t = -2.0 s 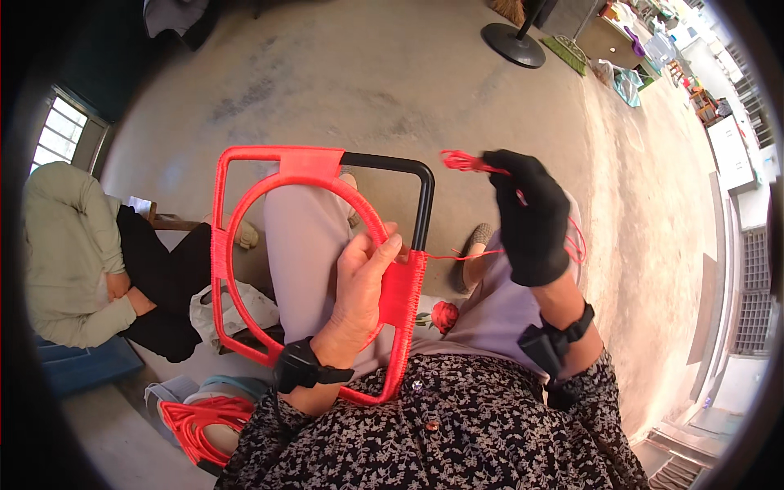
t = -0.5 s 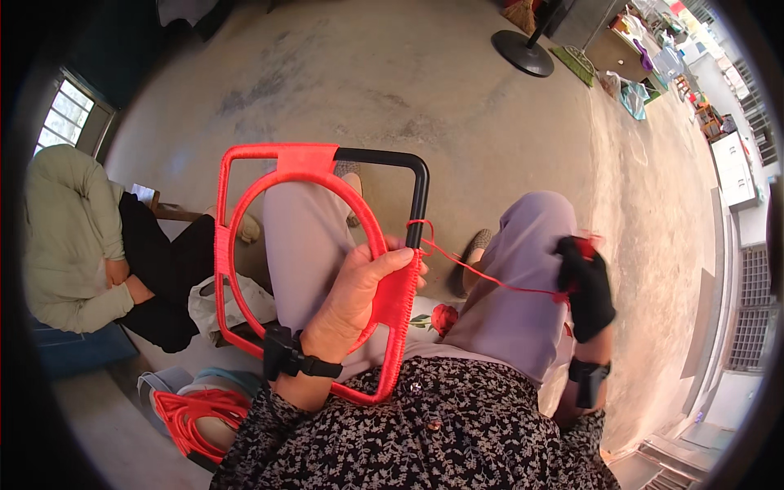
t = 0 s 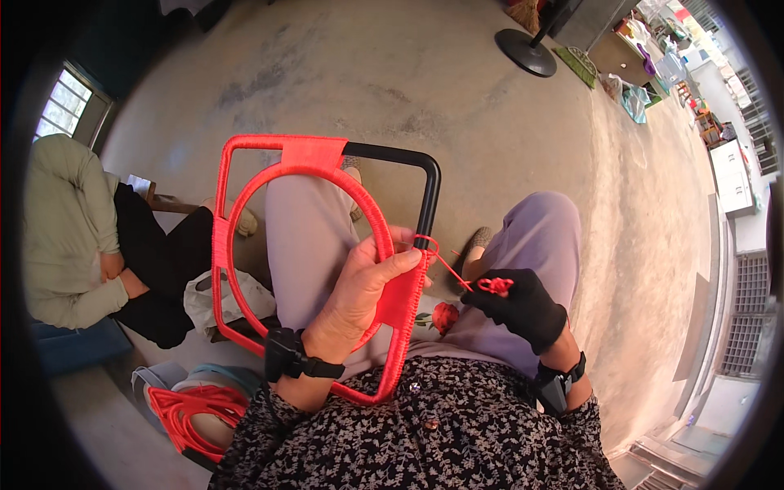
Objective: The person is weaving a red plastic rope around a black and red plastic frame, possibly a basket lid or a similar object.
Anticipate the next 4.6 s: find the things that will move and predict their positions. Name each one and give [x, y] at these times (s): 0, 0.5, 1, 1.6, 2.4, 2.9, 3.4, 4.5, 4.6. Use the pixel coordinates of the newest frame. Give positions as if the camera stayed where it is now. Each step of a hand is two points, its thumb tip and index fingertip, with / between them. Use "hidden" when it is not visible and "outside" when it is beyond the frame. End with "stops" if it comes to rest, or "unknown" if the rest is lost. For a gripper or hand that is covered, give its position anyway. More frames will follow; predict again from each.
small bundle of red plastic rope: [495, 287] [465, 243] [476, 253] [417, 226] [512, 258] [624, 295] [464, 244] [491, 264] [491, 264]
left hand: [415, 250]/[415, 238] [417, 255]/[415, 244] [416, 250]/[416, 246] [418, 244]/[408, 223] [419, 244]/[407, 226] [420, 243]/[414, 240] [424, 247]/[431, 246] [418, 248]/[419, 243] [418, 247]/[420, 243]
right hand: [468, 296]/[470, 295] [447, 260]/[441, 249] [451, 267]/[453, 254] [432, 247]/[425, 235] [541, 252]/[528, 245] [635, 280]/[627, 276] [450, 261]/[449, 240] [520, 226]/[509, 244] [517, 228]/[507, 245]

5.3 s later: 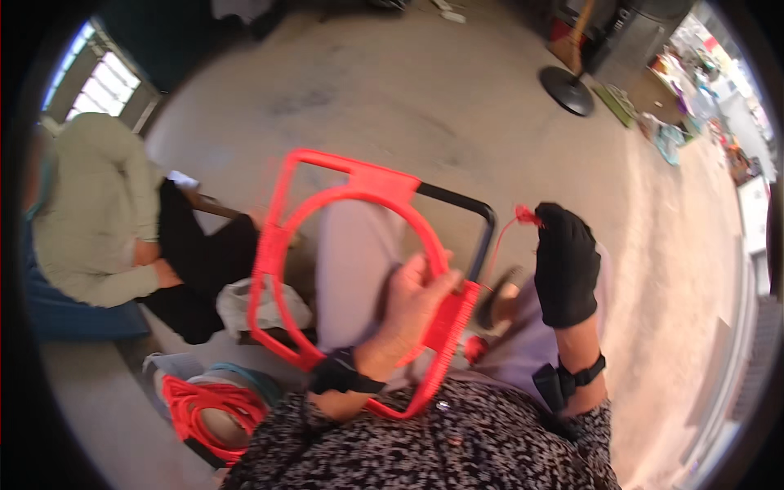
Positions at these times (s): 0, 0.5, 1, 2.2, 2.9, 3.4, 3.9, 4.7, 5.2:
small bundle of red plastic rope: [528, 217] [484, 238] [580, 294] [565, 282] [536, 324] [559, 276] [465, 252] [590, 296] [594, 304]
left hand: [454, 272]/[451, 260] [459, 276]/[473, 275] [461, 283]/[461, 282] [464, 279]/[464, 276] [468, 281]/[465, 275] [460, 273]/[460, 273] [460, 275]/[459, 256] [462, 277]/[456, 264] [467, 283]/[460, 281]
right hand: [543, 240]/[541, 219] [510, 257]/[518, 242] [602, 286]/[593, 251] [551, 287]/[542, 271] [513, 328]/[510, 323] [566, 273]/[562, 260] [471, 279]/[469, 256] [615, 297]/[608, 282] [586, 296]/[574, 278]

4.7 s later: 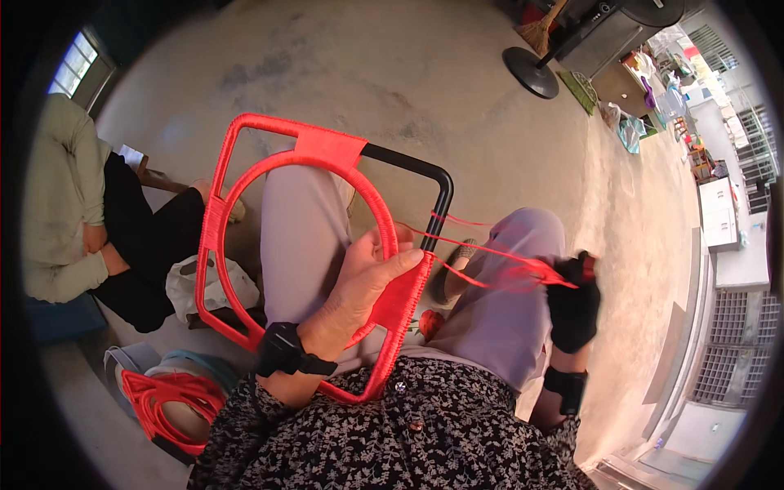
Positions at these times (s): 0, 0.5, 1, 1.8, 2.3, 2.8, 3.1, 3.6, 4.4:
red and black frame with inner ring: [317, 251] [321, 252] [320, 253] [326, 258] [327, 257] [324, 249] [279, 246] [297, 254] [319, 252]
small bundle of red plastic rope: [549, 272] [555, 281] [475, 289] [459, 257] [490, 264] [540, 292] [520, 293] [524, 296] [420, 318]
left hand: [417, 249]/[410, 236] [423, 255]/[415, 253] [423, 256]/[422, 243] [423, 257]/[422, 263] [428, 264]/[423, 270] [398, 232]/[408, 230] [287, 183]/[341, 189] [302, 201]/[358, 209] [408, 223]/[412, 229]
right hand: [576, 275]/[568, 259] [547, 273]/[534, 253] [462, 285]/[449, 285] [436, 263]/[436, 271] [464, 280]/[470, 288] [554, 259]/[534, 252] [527, 273]/[514, 264] [532, 276]/[523, 267] [439, 317]/[434, 300]

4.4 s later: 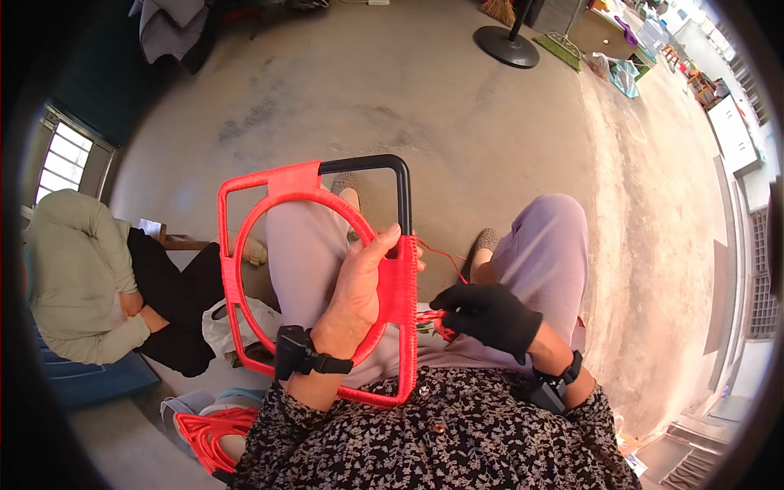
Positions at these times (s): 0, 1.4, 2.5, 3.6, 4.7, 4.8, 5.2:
small bundle of red plastic rope: [432, 320] [426, 207] [623, 267] [454, 210] [424, 210] [428, 205] [531, 237]
left hand: [395, 230]/[402, 235] [405, 238]/[425, 250] [405, 240]/[410, 242] [410, 241]/[415, 232] [415, 241]/[414, 225] [416, 240]/[415, 223] [403, 241]/[393, 227]
right hand: [451, 316]/[443, 299] [434, 240]/[429, 234] [640, 243]/[623, 235] [440, 234]/[431, 244] [412, 213]/[395, 205] [406, 208]/[393, 201] [569, 212]/[548, 204]

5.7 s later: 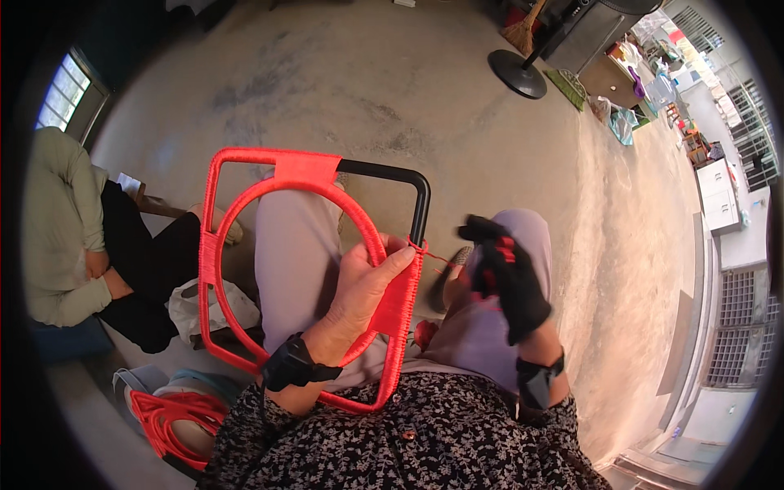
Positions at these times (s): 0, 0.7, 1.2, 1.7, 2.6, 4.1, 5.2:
small bundle of red plastic rope: [500, 257] [472, 261] [470, 260] [511, 227] [430, 226] [488, 254] [533, 275]
left hand: [411, 249]/[409, 247] [407, 247]/[409, 246] [413, 248]/[415, 241] [414, 248]/[414, 245] [409, 241]/[440, 249] [417, 253]/[415, 249] [408, 242]/[413, 245]
right hand: [494, 248]/[479, 234] [453, 256]/[440, 270] [493, 236]/[467, 240] [503, 217]/[515, 188] [449, 251]/[449, 242] [488, 236]/[472, 244] [540, 285]/[529, 271]

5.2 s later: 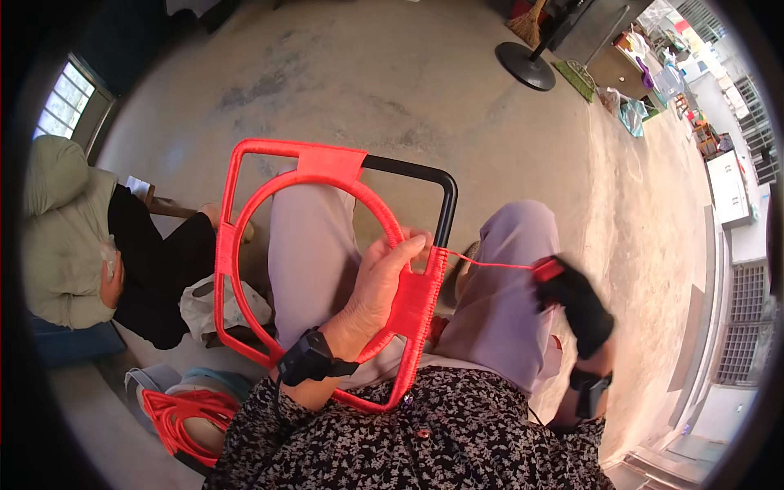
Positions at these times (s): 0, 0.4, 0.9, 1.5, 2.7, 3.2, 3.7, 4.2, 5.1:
small bundle of red plastic rope: [546, 269] [419, 230] [421, 236] [602, 273] [467, 246] [500, 261] [493, 256] [486, 247] [428, 191]
left hand: [420, 238]/[425, 241] [423, 248]/[425, 237] [391, 229]/[403, 215] [414, 239]/[419, 235] [428, 253]/[424, 261] [430, 251]/[429, 257] [418, 239]/[418, 249] [420, 251]/[413, 253] [409, 240]/[411, 232]
right hand: [553, 279]/[542, 265] [435, 251]/[442, 204] [435, 245]/[440, 213] [619, 249]/[613, 256] [448, 251]/[445, 264] [506, 235]/[482, 241] [497, 245]/[488, 241] [493, 249]/[491, 236] [444, 239]/[441, 226]

